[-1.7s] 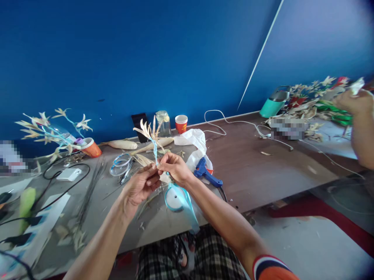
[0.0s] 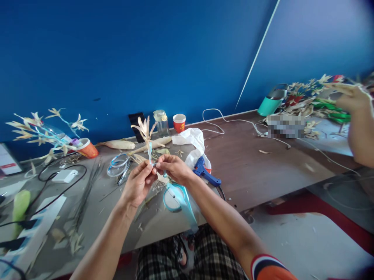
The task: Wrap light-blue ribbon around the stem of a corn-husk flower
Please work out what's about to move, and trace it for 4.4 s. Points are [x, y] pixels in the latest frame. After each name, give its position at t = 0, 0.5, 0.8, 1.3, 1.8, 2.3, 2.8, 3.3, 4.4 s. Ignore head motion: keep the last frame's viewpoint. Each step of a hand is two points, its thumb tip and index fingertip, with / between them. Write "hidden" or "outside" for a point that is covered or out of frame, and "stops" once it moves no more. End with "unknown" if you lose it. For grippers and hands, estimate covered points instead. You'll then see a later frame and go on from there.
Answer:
corn-husk flower on a wire stem: [150, 148] [156, 150] [163, 152] [165, 153] [164, 154] [162, 155] [166, 155] [162, 157] [164, 160]
left hand: [154, 166]/[155, 167] [156, 169]/[156, 169] [156, 169]/[155, 170] [156, 172]/[155, 167] [156, 176]/[155, 169] [157, 189]/[164, 176] [154, 175]/[155, 175] [160, 177]/[159, 178] [164, 176]/[163, 176]
right hand: [155, 166]/[161, 166] [159, 162]/[154, 163] [155, 163]/[158, 164] [155, 162]/[163, 171] [156, 165]/[162, 172] [155, 166]/[160, 170] [158, 164]/[162, 167] [157, 171]/[161, 174] [163, 172]/[163, 174]

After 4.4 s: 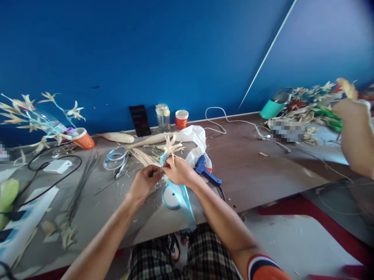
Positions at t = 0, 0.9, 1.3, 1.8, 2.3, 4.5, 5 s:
corn-husk flower on a wire stem: [165, 156] [130, 150] [116, 151] [115, 151] [109, 151] stops
light-blue ribbon: [183, 192] [180, 185] [167, 174] [155, 163] [125, 166] [126, 160] [151, 163]
left hand: [164, 173]/[164, 172] [137, 165]/[134, 167] [127, 167]/[127, 166] [125, 162]/[126, 164] [120, 163]/[120, 164] stops
right hand: [164, 168]/[164, 171] [159, 163]/[159, 161] [152, 140]/[148, 132] [145, 132]/[138, 121] [130, 122]/[146, 115] unknown

